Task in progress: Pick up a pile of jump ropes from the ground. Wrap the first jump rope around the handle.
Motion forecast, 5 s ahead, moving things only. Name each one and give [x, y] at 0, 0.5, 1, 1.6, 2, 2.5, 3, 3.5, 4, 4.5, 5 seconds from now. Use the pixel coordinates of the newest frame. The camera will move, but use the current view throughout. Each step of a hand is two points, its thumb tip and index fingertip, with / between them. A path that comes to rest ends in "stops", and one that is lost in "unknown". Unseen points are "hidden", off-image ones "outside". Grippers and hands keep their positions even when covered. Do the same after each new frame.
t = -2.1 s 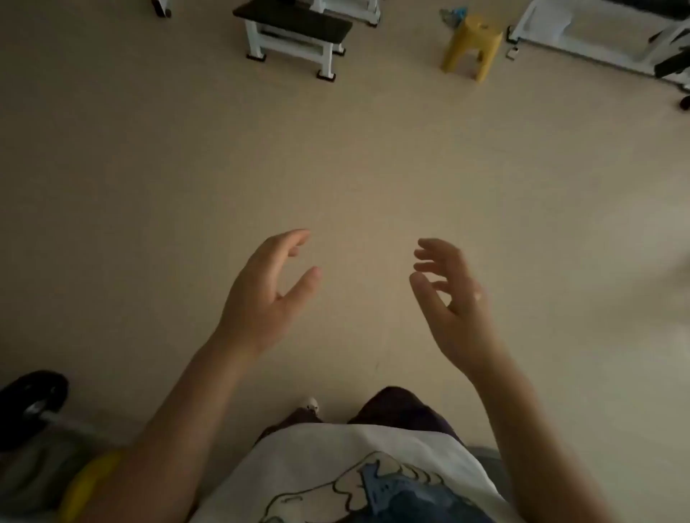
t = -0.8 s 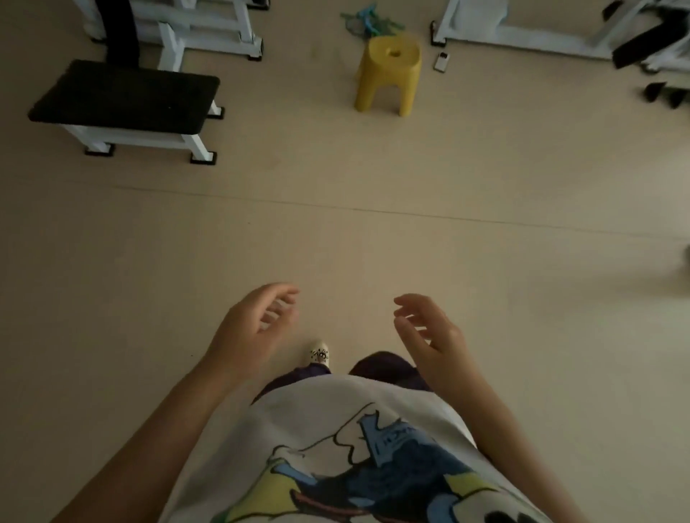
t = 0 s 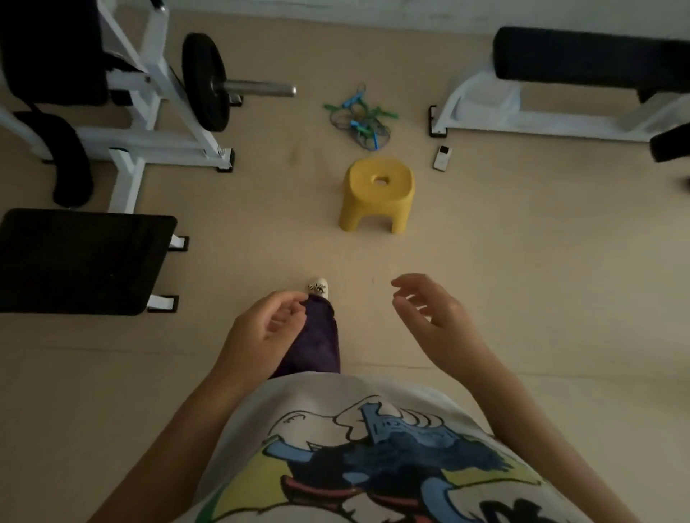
tangled pile of colorful jump ropes: [361, 121] [361, 121] [361, 121] [361, 121] [361, 121] [361, 121] [361, 121] [361, 121] [365, 121] [367, 91] [383, 18]
purple striped jump rope with blue handles: hidden hidden hidden [354, 115] [354, 115] [354, 115] [354, 115] [354, 115] [354, 114] [364, 91] [382, 24]
left hand: [303, 311]/[312, 296] [340, 13]/[346, 20] outside outside outside [373, 19]/[373, 21] [372, 29]/[370, 29] [380, 66]/[375, 67] [369, 115]/[362, 115] [370, 78]/[366, 80] outside
right hand: [396, 296]/[391, 283] [411, 52]/[407, 46] outside outside outside [386, 23]/[386, 23] [396, 37]/[397, 35] [389, 71]/[393, 75] [368, 111]/[370, 114] [371, 77]/[373, 79] [392, 0]/outside

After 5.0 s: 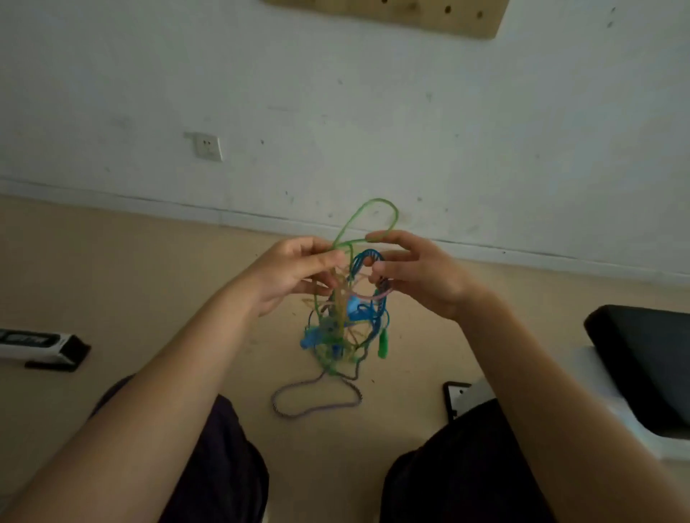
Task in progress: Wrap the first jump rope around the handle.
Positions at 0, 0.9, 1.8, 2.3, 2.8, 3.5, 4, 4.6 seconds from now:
tangled pile of colorful jump ropes: [345, 315] [340, 346] [347, 365] [342, 370] [335, 391] [318, 389] [309, 389] [309, 389]
purple striped jump rope with blue handles: [345, 324] [347, 345] [360, 337] [355, 335] [354, 331] [341, 319] [353, 336] [332, 299]
left hand: [349, 265]/[342, 257] [328, 272]/[301, 283] [354, 305]/[357, 309] [354, 313]/[350, 316] [359, 307]/[344, 303] [358, 317]/[336, 329] [355, 318]/[349, 332] [325, 297]/[312, 320]
right hand: [374, 270]/[367, 243] [373, 304]/[369, 286] [362, 288]/[367, 278] [368, 301]/[375, 291] [372, 289]/[374, 287] [364, 294]/[377, 296] [362, 328]/[359, 318] [405, 268]/[414, 288]

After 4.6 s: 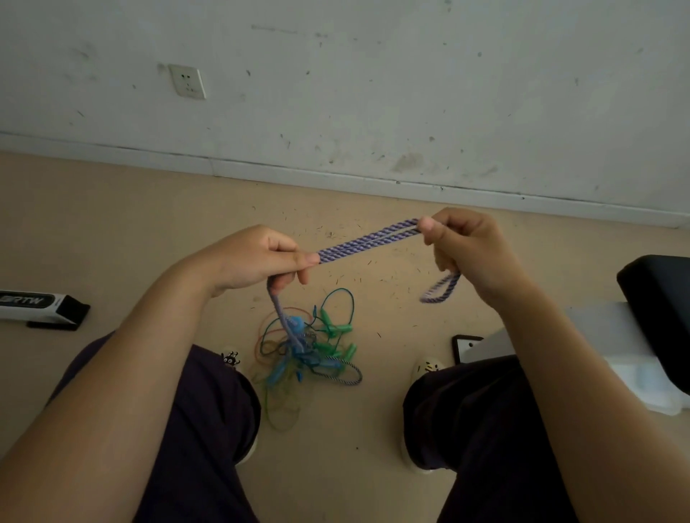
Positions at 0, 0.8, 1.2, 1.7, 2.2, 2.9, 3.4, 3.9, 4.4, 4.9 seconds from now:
purple striped jump rope with blue handles: [329, 257] [332, 260] [330, 301] [309, 269] stops
left hand: [320, 254]/[307, 281] [335, 267]/[318, 288] [356, 291]/[352, 301] [339, 278]/[343, 266] [347, 278]/[338, 276] [343, 271]/[338, 271] [347, 270]/[341, 273] [351, 272]/[344, 274] [346, 270]/[340, 272] [347, 267]/[341, 267]
right hand: [418, 217]/[429, 241] [411, 236]/[406, 256] [367, 268]/[377, 287] [408, 229]/[402, 248] [383, 252]/[384, 257] [356, 269]/[364, 268] [347, 274]/[354, 268] [353, 278]/[353, 284] [347, 279]/[353, 294] [359, 268]/[359, 276]

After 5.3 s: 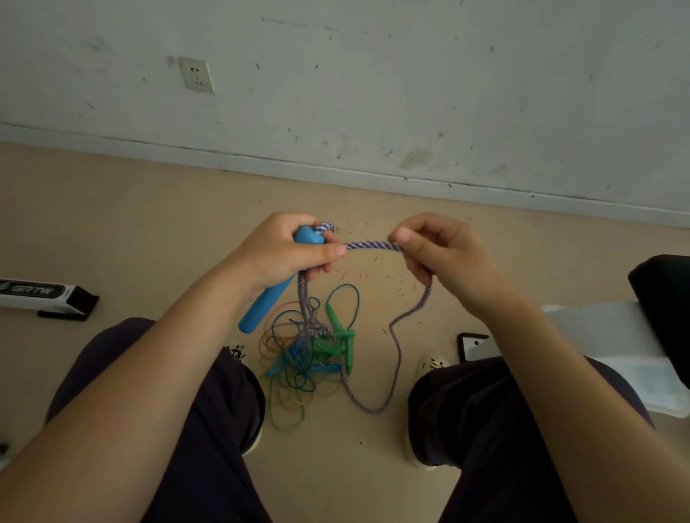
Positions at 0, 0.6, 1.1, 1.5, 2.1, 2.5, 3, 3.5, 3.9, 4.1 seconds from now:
tangled pile of colorful jump ropes: [307, 355] [307, 355] [307, 355] [307, 355] [307, 355] [320, 358] [314, 362] [312, 369] [324, 358] [323, 358]
purple striped jump rope with blue handles: [308, 253] [308, 256] [318, 271] [331, 272] [327, 264] [304, 247] [313, 254] [324, 262] [305, 248] [328, 262]
left hand: [342, 250]/[336, 249] [341, 255]/[333, 253] [349, 280]/[343, 282] [364, 288]/[358, 282] [359, 273]/[352, 271] [330, 248]/[323, 249] [344, 256]/[338, 256] [359, 269]/[353, 269] [330, 249]/[322, 252] [359, 268]/[354, 267]
right hand: [396, 232]/[391, 242] [425, 208]/[414, 219] [410, 216]/[407, 233] [354, 265]/[368, 288] [368, 257]/[368, 284] [424, 210]/[415, 230] [403, 223]/[400, 244] [362, 258]/[367, 283] [423, 211]/[412, 239] [364, 250]/[368, 285]

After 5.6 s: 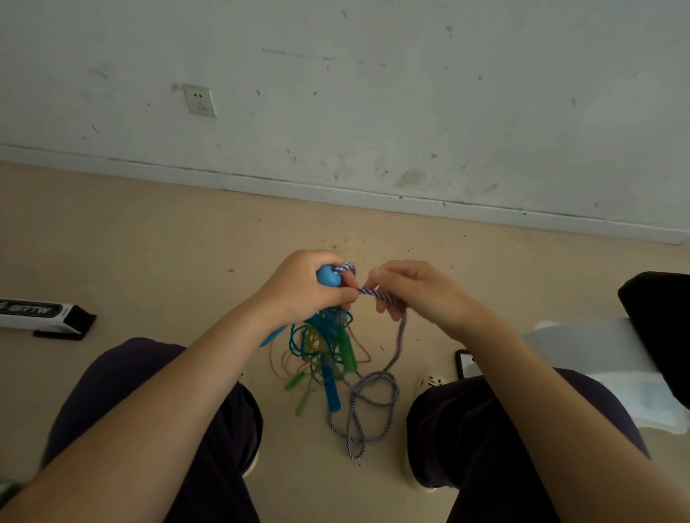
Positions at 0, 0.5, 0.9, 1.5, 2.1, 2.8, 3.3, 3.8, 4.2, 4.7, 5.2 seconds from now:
tangled pile of colorful jump ropes: [321, 347] [347, 337] [343, 337] [334, 349] [326, 335] [325, 378] stops
purple striped jump rope with blue handles: [331, 280] [336, 284] [337, 292] [333, 301] [328, 282] [327, 306] [329, 314] [358, 275] [240, 203] [347, 254] [361, 287]
left hand: [357, 296]/[351, 290] [363, 299]/[362, 267] [347, 286]/[344, 283] [346, 290]/[336, 296] [339, 266]/[334, 256] [365, 300]/[367, 253] [361, 326]/[359, 287] [358, 301]/[354, 298] [262, 208]/[259, 215] [354, 275]/[351, 269] [364, 315]/[359, 303]
right hand: [369, 274]/[369, 295] [375, 269]/[373, 286] [378, 268]/[373, 283] [368, 287]/[360, 294] [396, 250]/[395, 273] [378, 263]/[378, 279] [355, 294]/[382, 306] [400, 233]/[416, 262] [388, 250]/[397, 267] [388, 237]/[404, 210] [384, 239]/[377, 253]

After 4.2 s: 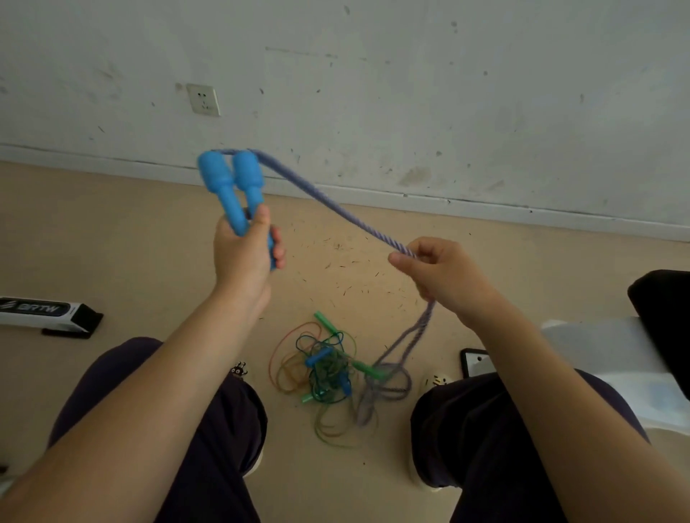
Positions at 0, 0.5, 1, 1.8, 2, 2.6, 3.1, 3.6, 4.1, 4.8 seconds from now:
purple striped jump rope with blue handles: [243, 202] [350, 253] [364, 286] [367, 289] [367, 286] [360, 258] [360, 306] [367, 307] [364, 314] [359, 251]
left hand: [265, 207]/[262, 214] [357, 275]/[355, 268] [368, 314]/[363, 302] [374, 310]/[358, 313] [369, 307]/[358, 310] [360, 275]/[353, 290] [351, 333]/[334, 324] [367, 332]/[350, 322] [379, 317]/[361, 319] [345, 257]/[355, 239]
right hand: [392, 249]/[401, 266] [392, 236]/[408, 208] [388, 238]/[381, 252] [390, 232]/[396, 259] [392, 230]/[395, 252] [414, 216]/[397, 236] [371, 275]/[369, 271] [364, 280]/[368, 279] [354, 299]/[370, 282] [367, 258]/[362, 275]

